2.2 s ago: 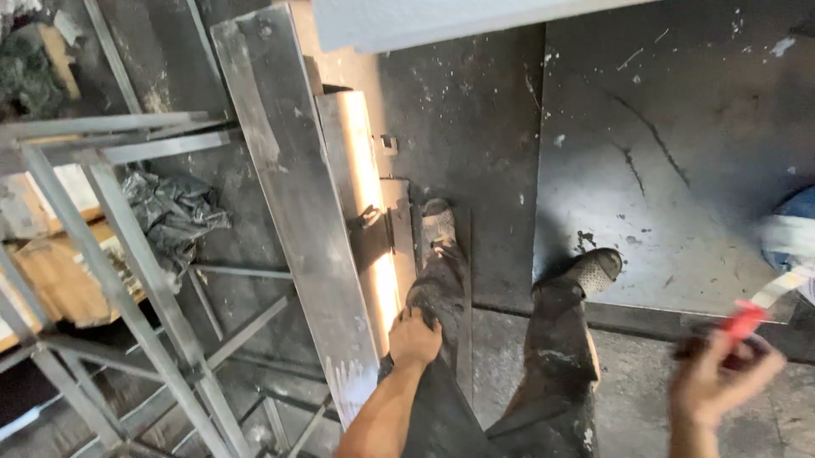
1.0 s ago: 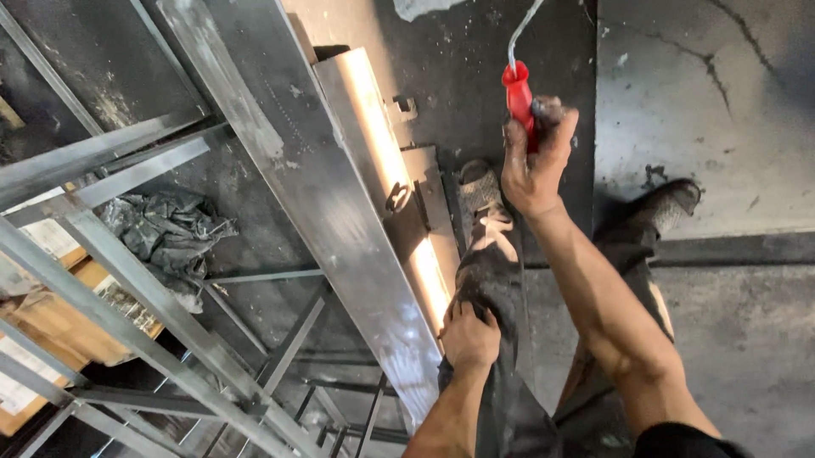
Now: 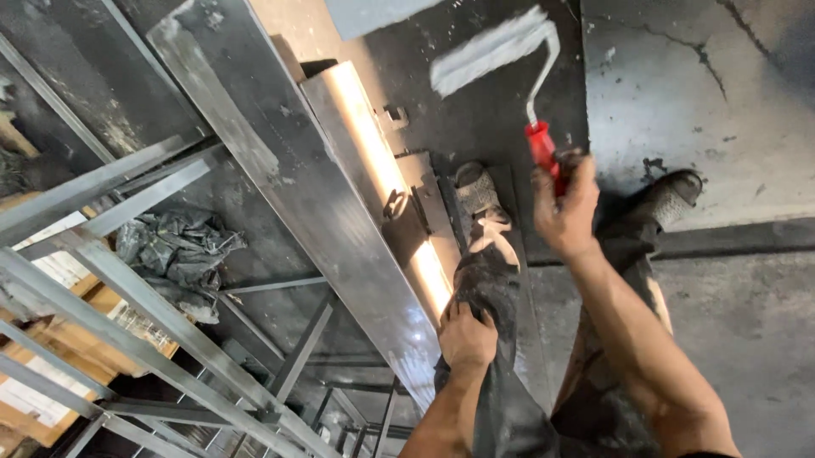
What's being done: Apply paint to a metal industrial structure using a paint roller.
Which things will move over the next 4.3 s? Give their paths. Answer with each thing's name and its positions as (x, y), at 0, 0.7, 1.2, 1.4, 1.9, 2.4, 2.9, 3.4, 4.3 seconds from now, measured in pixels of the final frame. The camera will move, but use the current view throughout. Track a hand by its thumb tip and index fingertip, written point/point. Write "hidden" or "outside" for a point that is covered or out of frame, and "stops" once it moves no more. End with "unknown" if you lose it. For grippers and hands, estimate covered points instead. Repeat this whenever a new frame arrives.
small paint roller with red handle: (537, 131) (478, 156) (433, 134) (514, 93) (581, 82) (676, 33) (751, 10) outside outside
left hand: (486, 312)/(465, 303) (487, 314)/(467, 309) (488, 326)/(467, 297) (483, 317)/(464, 301) (485, 313)/(463, 303) (491, 309)/(470, 299) (501, 311)/(477, 300) (509, 311)/(484, 307) (531, 312)/(499, 298)
right hand: (544, 165)/(559, 159) (486, 190)/(504, 184) (425, 179)/(435, 180) (503, 138)/(510, 141) (572, 126)/(599, 127) (659, 80)/(690, 81) (735, 54)/(764, 61) (803, 54)/outside outside

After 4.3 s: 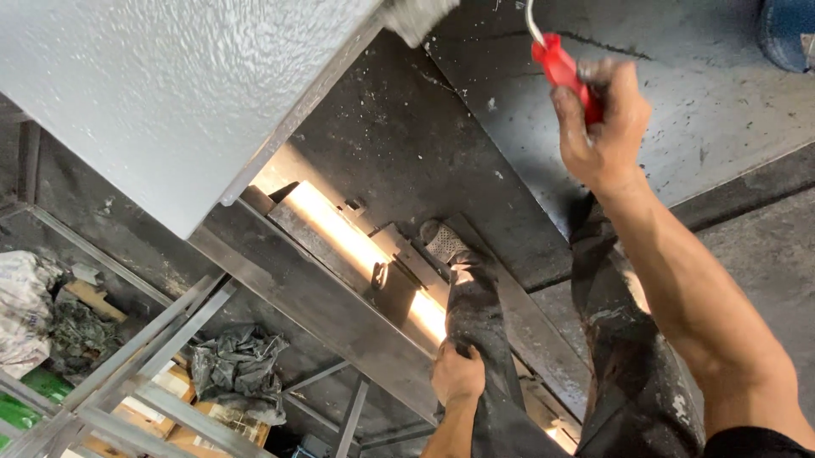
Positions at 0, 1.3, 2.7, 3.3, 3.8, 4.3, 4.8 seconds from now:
small paint roller with red handle: (548, 48) outside outside outside outside (494, 47) (393, 134)
left hand: (473, 347)/(448, 341) (478, 343)/(453, 337) (493, 347)/(468, 348) (490, 346)/(464, 344) (476, 346)/(452, 341) (457, 353)/(442, 347) (450, 360)/(437, 354)
right hand: (568, 85)/(588, 80) (623, 16)/(656, 17) outside outside outside/(629, 7) (475, 87)/(496, 87) (376, 166)/(393, 170)

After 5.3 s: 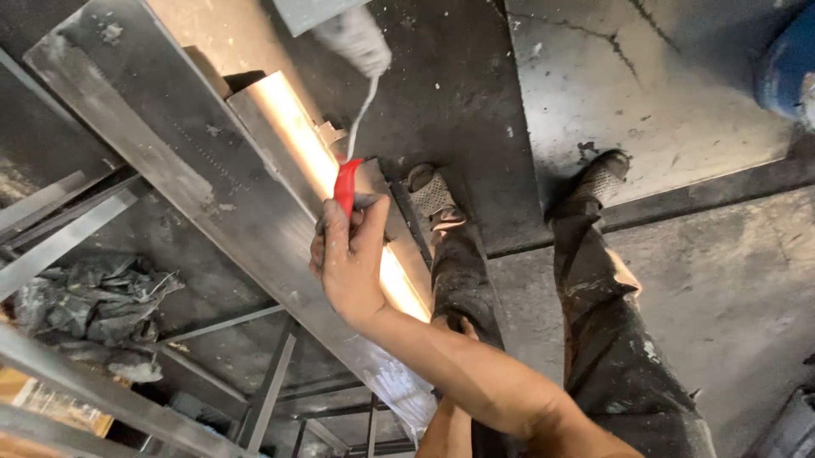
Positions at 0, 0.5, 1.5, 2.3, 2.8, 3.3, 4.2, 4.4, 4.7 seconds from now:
small paint roller with red handle: (349, 165) (420, 169) outside (374, 148) (469, 157) (542, 60) outside (766, 12) outside
left hand: (455, 338)/(444, 330) (472, 313)/(451, 315) (501, 305)/(473, 299) (448, 306)/(433, 307) (460, 306)/(443, 304) (474, 298)/(451, 295) (513, 307)/(480, 308) (515, 302)/(483, 302) (519, 297)/(485, 297)
right hand: (336, 203)/(353, 212) (431, 214)/(455, 194) outside (357, 195)/(373, 202) (474, 200)/(493, 182) (543, 122)/(568, 105) (742, 61)/(779, 47) (744, 75)/(781, 56) (773, 36)/(802, 24)

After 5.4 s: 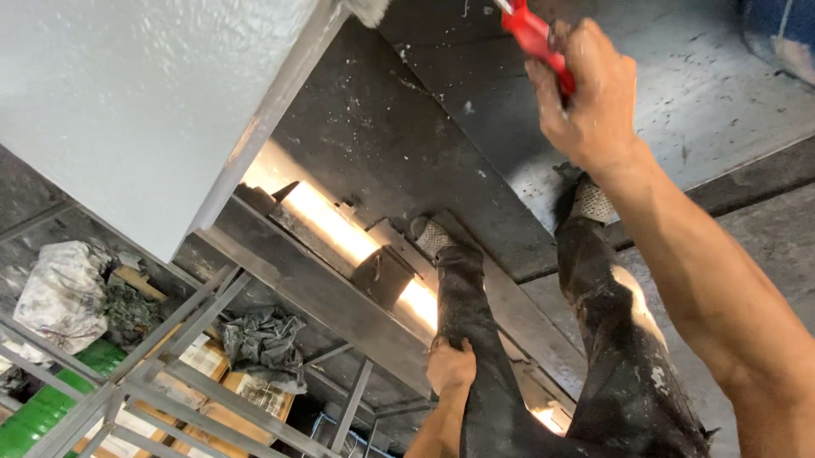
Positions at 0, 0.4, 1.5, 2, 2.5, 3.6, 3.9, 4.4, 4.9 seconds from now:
small paint roller with red handle: (517, 17) outside outside outside outside outside outside outside outside
left hand: (465, 341)/(441, 340) (482, 343)/(457, 345) (563, 295)/(539, 293) (554, 260)/(528, 264) (627, 258)/(590, 257) (627, 289)/(614, 307) (621, 273)/(600, 279) (615, 273)/(590, 269) (607, 275)/(589, 275)
right hand: (537, 69)/(554, 54) (580, 41)/(602, 19) outside unknown

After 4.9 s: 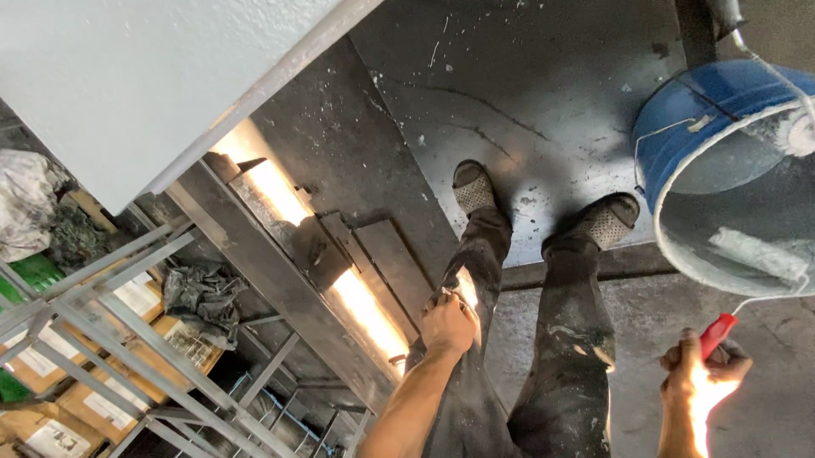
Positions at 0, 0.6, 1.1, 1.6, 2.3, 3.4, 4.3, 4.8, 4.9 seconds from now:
small paint roller with red handle: (727, 321) (655, 211) (552, 37) outside (624, 77) outside outside outside outside
left hand: (466, 311)/(456, 307) (464, 304)/(453, 294) (468, 303)/(457, 303) (467, 293)/(455, 286) (473, 294)/(461, 300) (480, 306)/(466, 303) (514, 326)/(500, 332) (522, 324)/(503, 315) (522, 318)/(504, 317)
right hand: (687, 333)/(720, 346) (646, 243)/(671, 237) (550, 80)/(572, 61) (616, 45)/(633, 27) (646, 122)/(623, 125) outside/(795, 56) outside outside outside

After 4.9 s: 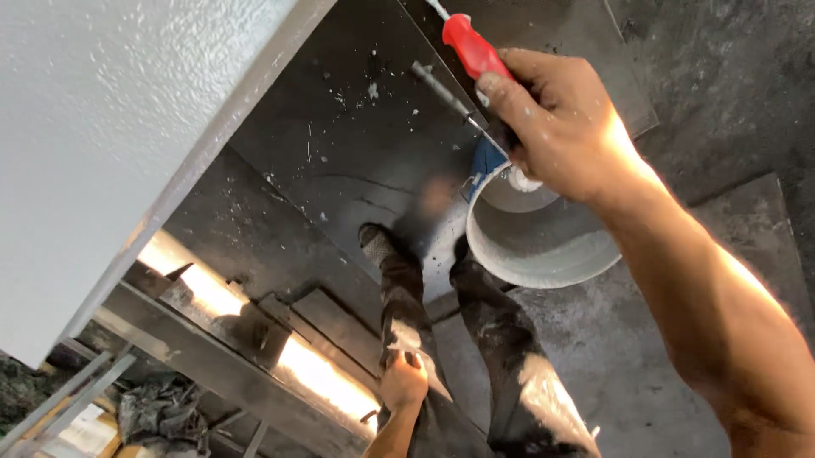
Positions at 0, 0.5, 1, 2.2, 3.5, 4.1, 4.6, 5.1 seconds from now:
small paint roller with red handle: (456, 28) (487, 30) (500, 51) (343, 153) (336, 177) (365, 140) (400, 119) (445, 71)
left hand: (417, 351)/(406, 353) (417, 355)/(404, 355) (400, 352)/(388, 357) (346, 348)/(340, 349) (350, 338)/(344, 343) (399, 348)/(390, 348) (421, 330)/(416, 328) (417, 316)/(401, 302)
right hand: (481, 75)/(477, 94) (508, 75)/(498, 91) (484, 96)/(501, 86) (327, 186)/(343, 176) (348, 208)/(351, 182) (382, 172)/(379, 143) (415, 158)/(421, 131) (456, 110)/(466, 84)

